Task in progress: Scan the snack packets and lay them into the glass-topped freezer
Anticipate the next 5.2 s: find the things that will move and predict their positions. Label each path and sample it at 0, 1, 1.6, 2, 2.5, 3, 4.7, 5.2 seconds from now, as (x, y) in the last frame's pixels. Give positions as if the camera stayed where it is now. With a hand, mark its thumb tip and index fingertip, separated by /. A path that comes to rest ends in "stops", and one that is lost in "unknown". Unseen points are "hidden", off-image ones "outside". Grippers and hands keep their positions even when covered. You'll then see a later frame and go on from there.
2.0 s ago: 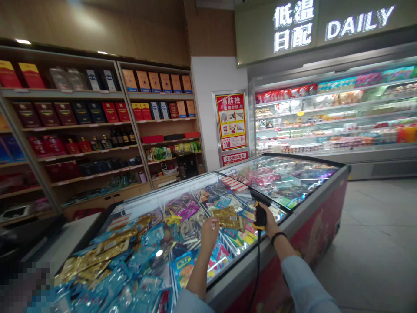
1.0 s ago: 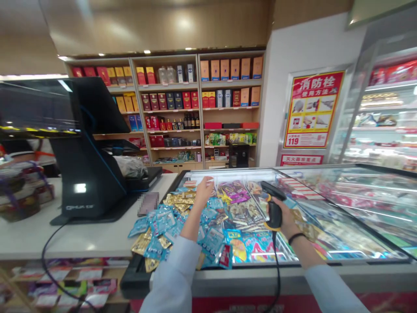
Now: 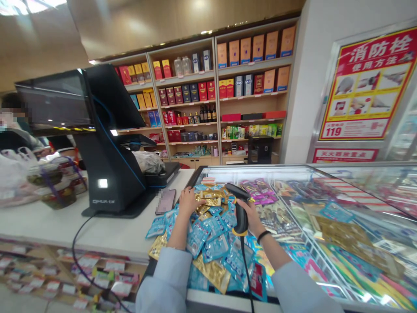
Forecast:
black and yellow barcode scanner: (240, 211) (239, 213) (238, 217) (236, 217) (274, 211) outside hidden (255, 195)
gold snack packet: (203, 201) (187, 183) (188, 185) (193, 192) (188, 191) (312, 196) (345, 236) (345, 236)
left hand: (203, 198)/(195, 189) (187, 184)/(184, 182) (186, 185)/(183, 183) (190, 189)/(186, 184) (187, 180)/(183, 185) (302, 187)/(300, 184) (243, 168)/(242, 162) (177, 187)/(179, 185)
right hand: (237, 198)/(236, 206) (234, 202)/(233, 209) (232, 204)/(231, 212) (231, 205)/(230, 213) (269, 198)/(267, 204) outside unknown

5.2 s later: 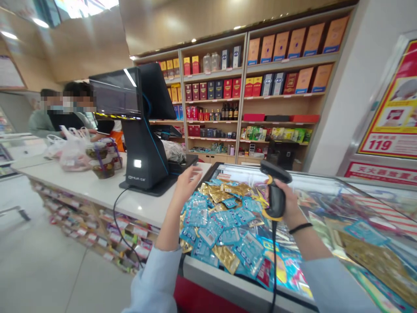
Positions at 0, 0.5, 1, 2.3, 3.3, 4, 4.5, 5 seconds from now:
black and yellow barcode scanner: (276, 193) (244, 212) (246, 210) (248, 207) (249, 207) (249, 208) (256, 209) (400, 231)
blue snack packet: hidden (199, 202) (198, 202) (207, 178) hidden (218, 174) (216, 174) (256, 182)
left hand: (202, 174)/(203, 173) (200, 196)/(199, 197) (198, 199)/(194, 200) (210, 178)/(205, 178) unknown
right hand: (274, 179)/(268, 186) (239, 199)/(239, 210) (241, 199)/(240, 208) (246, 195)/(242, 202) (244, 195)/(243, 205) (243, 198)/(242, 207) (255, 195)/(249, 199) (394, 211)/(380, 217)

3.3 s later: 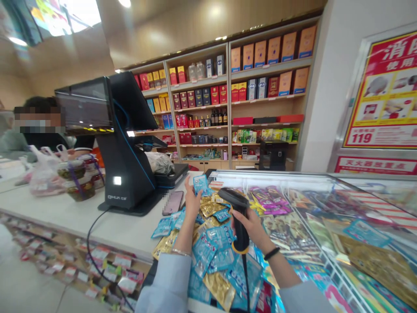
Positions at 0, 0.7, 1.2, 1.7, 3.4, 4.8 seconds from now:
black and yellow barcode scanner: (239, 222) (239, 223) (247, 222) (404, 238) outside outside
blue snack packet: hidden (206, 184) (204, 184) (244, 190) (393, 269) (399, 273)
right hand: (233, 208)/(233, 219) (232, 211)/(233, 222) (245, 207)/(239, 212) (393, 214)/(379, 221) outside outside

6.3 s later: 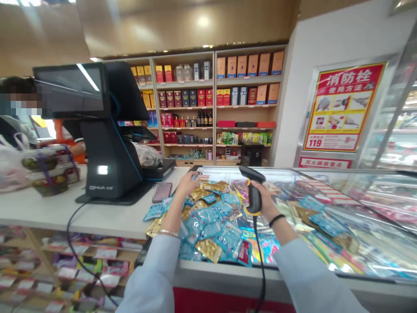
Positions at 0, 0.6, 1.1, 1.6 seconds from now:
black and yellow barcode scanner: (254, 193) (235, 197) (235, 196) (232, 199)
gold snack packet: hidden (198, 192) (199, 187) (199, 174)
left hand: (200, 178)/(198, 174) (200, 193)/(193, 184) (198, 193)/(194, 184) (194, 183)/(193, 170)
right hand: (251, 180)/(248, 184) (232, 185)/(231, 190) (231, 186)/(229, 190) (226, 189)/(228, 194)

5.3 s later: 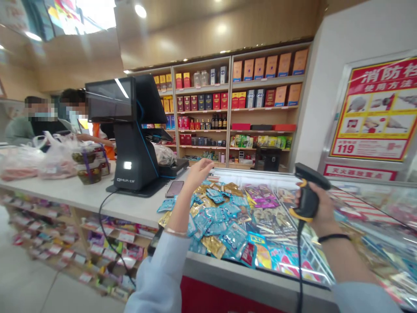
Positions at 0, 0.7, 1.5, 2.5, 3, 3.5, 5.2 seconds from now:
black and yellow barcode scanner: (308, 195) (240, 207) (237, 204) (237, 210) (247, 204) (310, 191) outside
blue snack packet: hidden (189, 201) (197, 173) (198, 176) (219, 174) (243, 172) (362, 244)
left hand: (213, 165)/(214, 165) (189, 192)/(184, 196) (193, 172)/(194, 170) (194, 174)/(196, 172) unknown
right hand: (305, 183)/(298, 186) (236, 196)/(236, 201) (232, 194)/(233, 200) (229, 199)/(232, 206) (244, 195)/(242, 200) (299, 178)/(293, 182) outside

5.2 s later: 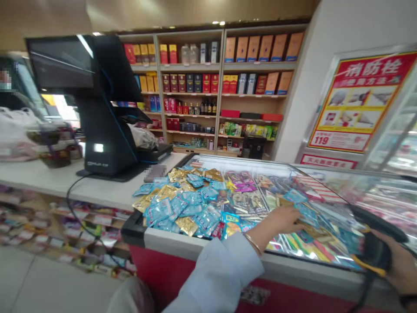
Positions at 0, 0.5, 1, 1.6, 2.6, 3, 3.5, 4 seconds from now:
black and yellow barcode scanner: (373, 245) hidden hidden (206, 192) (213, 186) stops
blue snack packet: hidden hidden hidden (161, 183) (181, 159) stops
left hand: (305, 228)/(303, 221) (242, 180)/(244, 176) (157, 165)/(161, 165) (164, 184)/(154, 185) (181, 160)/(176, 154) (183, 162)/(178, 154) stops

